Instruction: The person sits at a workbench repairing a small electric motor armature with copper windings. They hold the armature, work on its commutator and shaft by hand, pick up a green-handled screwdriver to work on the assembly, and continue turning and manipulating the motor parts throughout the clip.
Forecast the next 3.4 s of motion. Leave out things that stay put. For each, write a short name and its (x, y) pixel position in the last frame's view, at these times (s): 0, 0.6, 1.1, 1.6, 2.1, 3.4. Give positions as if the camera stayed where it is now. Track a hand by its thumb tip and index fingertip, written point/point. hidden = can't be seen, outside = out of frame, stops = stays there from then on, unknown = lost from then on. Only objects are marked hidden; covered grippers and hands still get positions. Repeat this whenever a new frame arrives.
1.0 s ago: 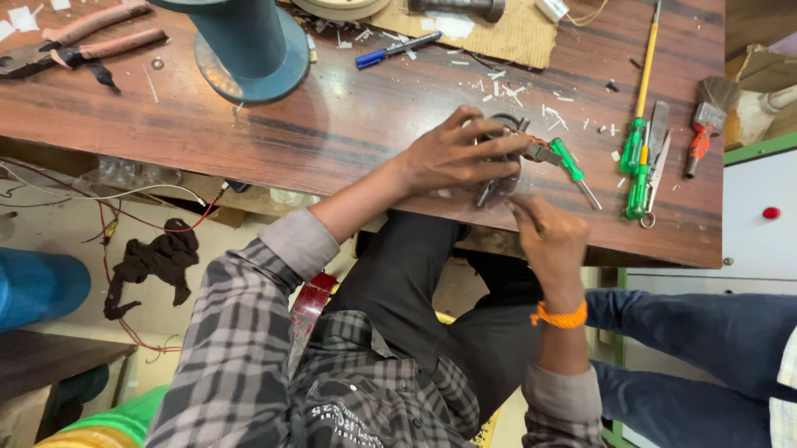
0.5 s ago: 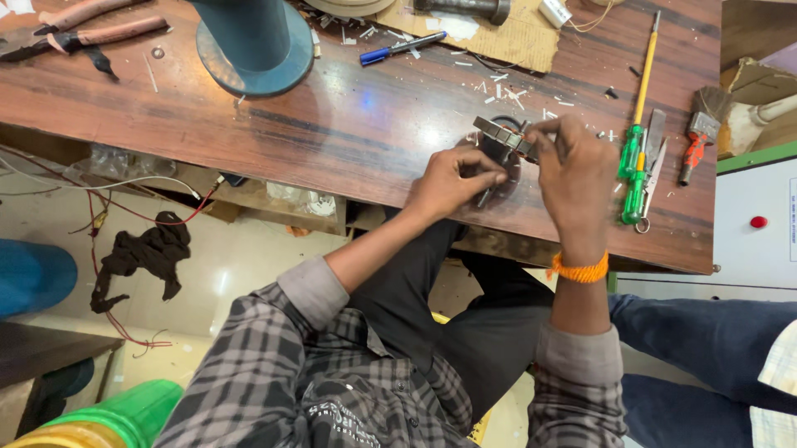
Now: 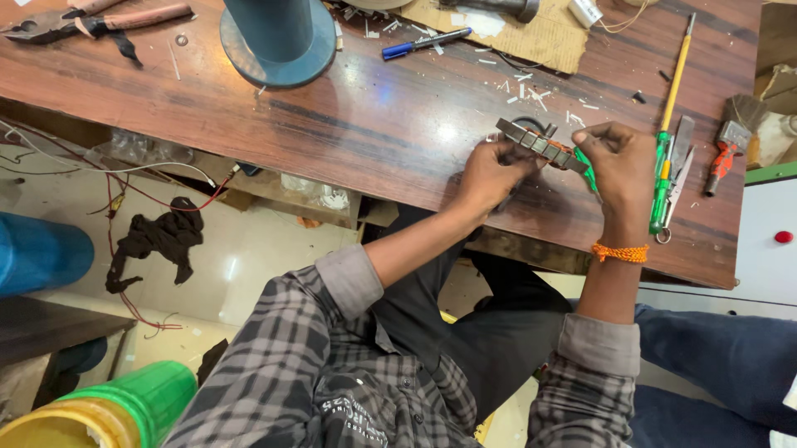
left hand: (543, 160)/(541, 159) (538, 162)/(584, 113) (524, 172)/(560, 172) (518, 183)/(521, 174) (530, 160)/(529, 161) (539, 166)/(560, 141)
right hand: (577, 140)/(580, 141) (624, 170)/(622, 165) (529, 205)/(536, 202) (561, 185)/(567, 182) (566, 127)/(571, 125) (535, 203)/(541, 198)

